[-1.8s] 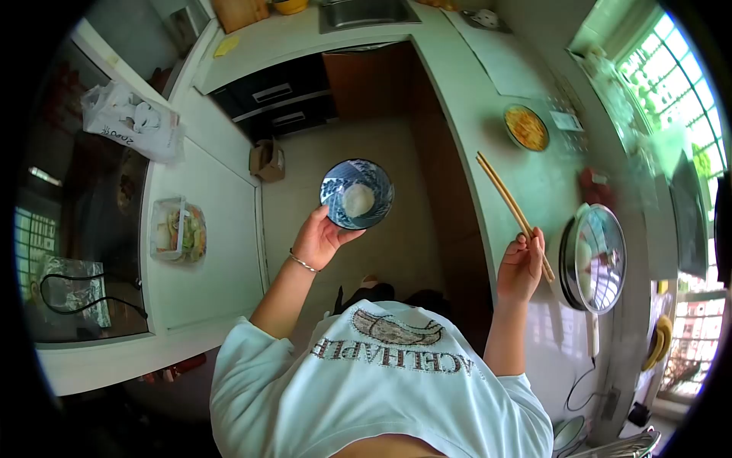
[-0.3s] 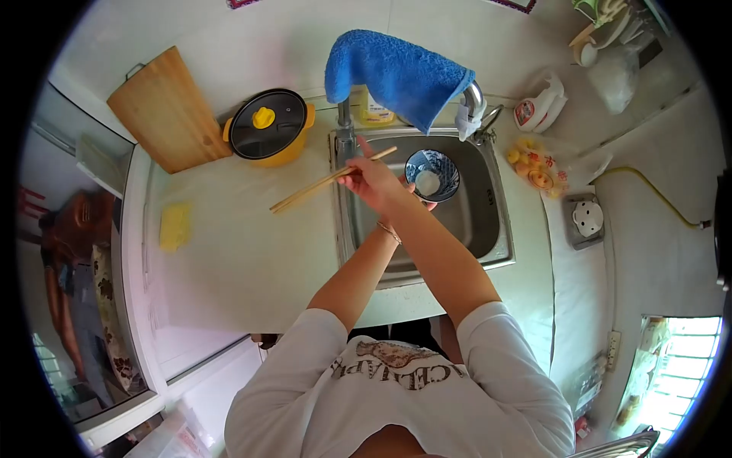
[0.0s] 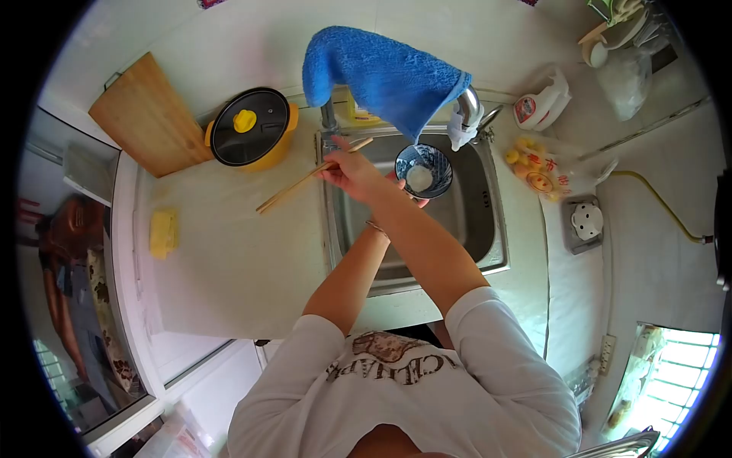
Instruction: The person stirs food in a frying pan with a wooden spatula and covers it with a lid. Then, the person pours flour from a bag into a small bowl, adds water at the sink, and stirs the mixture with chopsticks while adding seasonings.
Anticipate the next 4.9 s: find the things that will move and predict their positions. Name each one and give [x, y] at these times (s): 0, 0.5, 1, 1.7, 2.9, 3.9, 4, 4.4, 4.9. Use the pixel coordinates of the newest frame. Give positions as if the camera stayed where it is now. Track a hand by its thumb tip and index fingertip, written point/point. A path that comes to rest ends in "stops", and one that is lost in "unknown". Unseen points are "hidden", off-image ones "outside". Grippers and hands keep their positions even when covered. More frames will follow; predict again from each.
pair of wooden chopsticks: [315, 175] [317, 183] [318, 186] [320, 189] [315, 175] [316, 173] [316, 174] [317, 173] [315, 163]
right hand: [329, 157]/[337, 140] [329, 166]/[329, 152] [328, 168]/[329, 153] [331, 173]/[338, 153] [328, 156]/[323, 162] [328, 155]/[323, 162] [328, 155]/[324, 163] [329, 154]/[324, 162] [325, 149]/[320, 157]

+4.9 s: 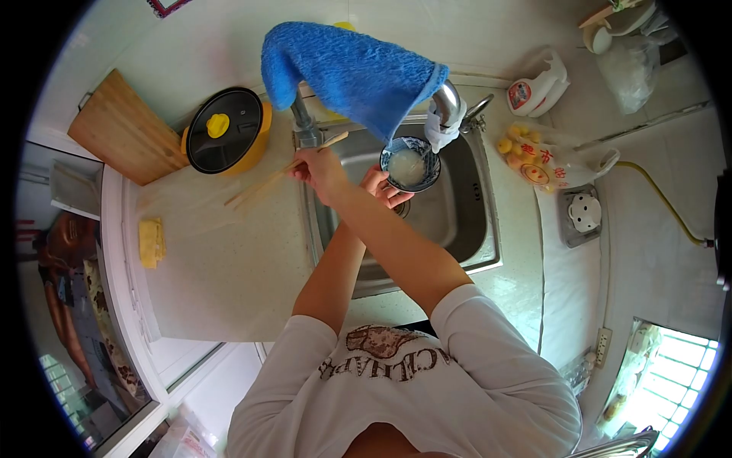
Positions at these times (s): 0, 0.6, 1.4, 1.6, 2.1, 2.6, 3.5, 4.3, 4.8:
small blue-and-white patterned bowl: [409, 165] [385, 185] [393, 228] [405, 246] [463, 334] [503, 426] outside outside outside
pair of wooden chopsticks: [287, 168] [444, 233] [434, 279] [449, 285] [514, 379] [522, 457] outside outside outside
left hand: [387, 170]/[394, 164] [364, 195]/[368, 183] [367, 237]/[376, 220] [378, 252]/[387, 234] [438, 338]/[448, 316] [491, 429]/[501, 417] outside outside outside
right hand: [297, 153]/[293, 161] [459, 234]/[453, 226] [443, 277]/[442, 269] [459, 291]/[457, 279] [519, 380]/[516, 372] [528, 457]/[526, 452] outside outside outside

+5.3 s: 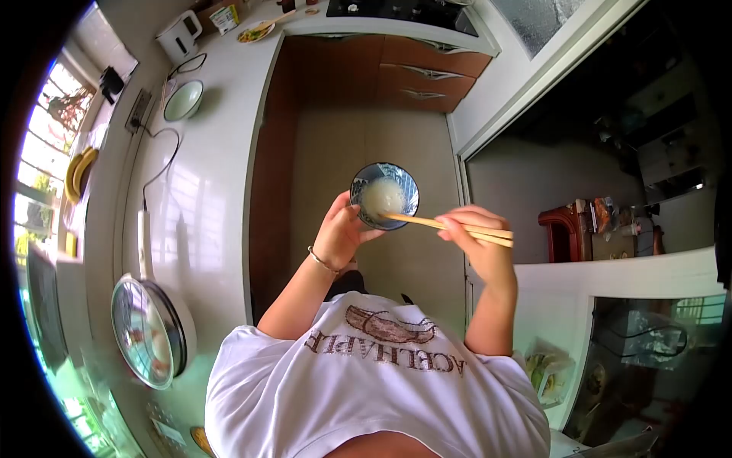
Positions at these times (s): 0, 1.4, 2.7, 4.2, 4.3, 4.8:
small blue-and-white patterned bowl: [384, 196] [415, 20] outside outside stops
pair of wooden chopsticks: [451, 228] [447, 12] outside outside outside outside
left hand: [357, 206]/[364, 191] [402, 24]/[402, 23] outside outside stops
right hand: [448, 215]/[442, 211] [449, 12]/[447, 11] outside outside stops

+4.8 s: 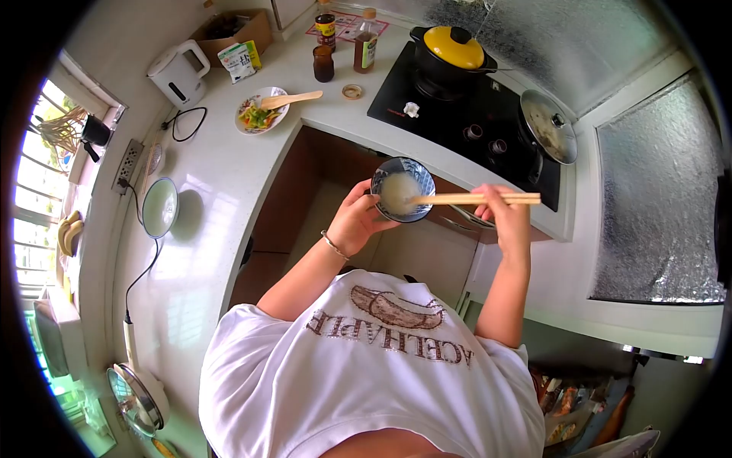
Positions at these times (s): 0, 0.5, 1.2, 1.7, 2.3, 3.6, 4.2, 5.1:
small blue-and-white patterned bowl: [403, 189] [397, 189] [315, 190] [233, 173] [221, 162] stops
pair of wooden chopsticks: [476, 199] [471, 192] [361, 185] [242, 155] [221, 149] [217, 171] [190, 178] [189, 175]
left hand: [380, 197]/[386, 182] [374, 198]/[381, 185] [301, 206]/[299, 193] [225, 188]/[219, 176] [215, 174]/[209, 166] [222, 183]/[227, 183] [180, 192]/[181, 195] [169, 190]/[168, 193]
right hand: [480, 185]/[470, 191] [475, 178]/[465, 183] [363, 172]/[358, 173] [244, 145]/[243, 146] [222, 151]/[219, 149] [250, 61]/[256, 58] [249, 64]/[252, 65] [241, 57]/[243, 58]

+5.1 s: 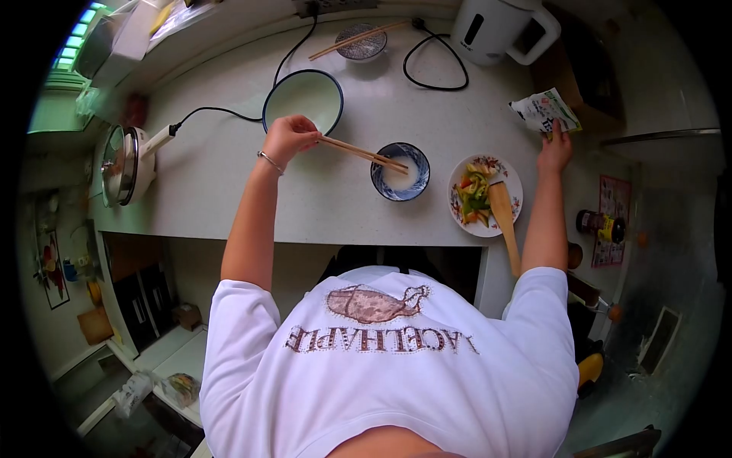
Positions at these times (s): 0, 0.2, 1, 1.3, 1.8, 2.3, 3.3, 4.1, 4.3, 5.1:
pair of wooden chopsticks: [358, 151] [357, 151] [350, 156] [347, 156] [333, 158] [330, 160] [332, 162] [331, 161] [331, 161] [322, 169]
white salt bag with green stripe: [546, 112] [550, 114] [470, 207] [399, 239] [397, 218] [395, 215] [397, 221] [407, 218] [409, 214] [399, 208]
left hand: [321, 133]/[317, 133] [321, 135]/[320, 134] [326, 146]/[329, 140] [322, 146]/[327, 141] [324, 153]/[325, 146] [323, 154]/[323, 148] [323, 156]/[323, 150] [321, 155]/[321, 150] [322, 156]/[322, 150] [318, 167]/[317, 160]
right hand: [557, 122]/[556, 119] [565, 124]/[566, 120] [497, 197]/[493, 190] [421, 211]/[410, 214] [410, 205]/[400, 208] [413, 201]/[400, 206] [411, 207]/[402, 213] [430, 198]/[407, 208] [433, 196]/[410, 205] [411, 192]/[400, 200]

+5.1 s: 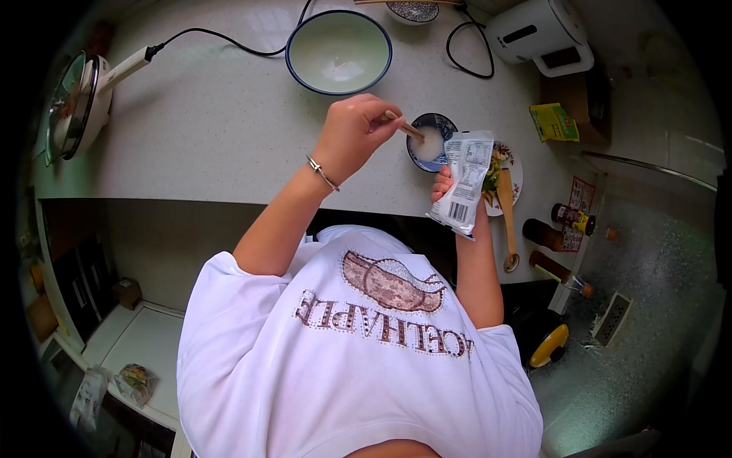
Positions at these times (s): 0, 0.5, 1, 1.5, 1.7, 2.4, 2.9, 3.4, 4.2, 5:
pair of wooden chopsticks: [403, 126] [404, 128] [405, 128] [406, 128] [408, 128] [411, 129] [422, 135] [429, 141] [444, 140] [427, 139]
white salt bag with green stripe: [462, 182] [461, 177] [466, 191] [461, 192] [458, 192] [448, 203] [501, 168] [547, 99] [553, 96] [553, 96]
yellow-green seasoning packet: [554, 123] [554, 123] [554, 123] [554, 123] [554, 123] [554, 123] [554, 123] [554, 123] [548, 125] [505, 158]
left hand: [399, 122]/[396, 114] [401, 126]/[398, 117] [399, 125]/[399, 116] [399, 123]/[398, 116] [400, 125]/[400, 116] [402, 126]/[401, 118] [409, 130]/[409, 124] [404, 142]/[406, 136] [422, 142]/[425, 135] [417, 138]/[415, 131]
right hand: [464, 168]/[452, 173] [464, 167]/[451, 169] [468, 175]/[458, 183] [466, 177]/[451, 184] [465, 178]/[449, 187] [461, 170]/[447, 183] [533, 165]/[517, 156] [561, 111]/[552, 108] [542, 127]/[545, 129] [537, 168]/[542, 158]

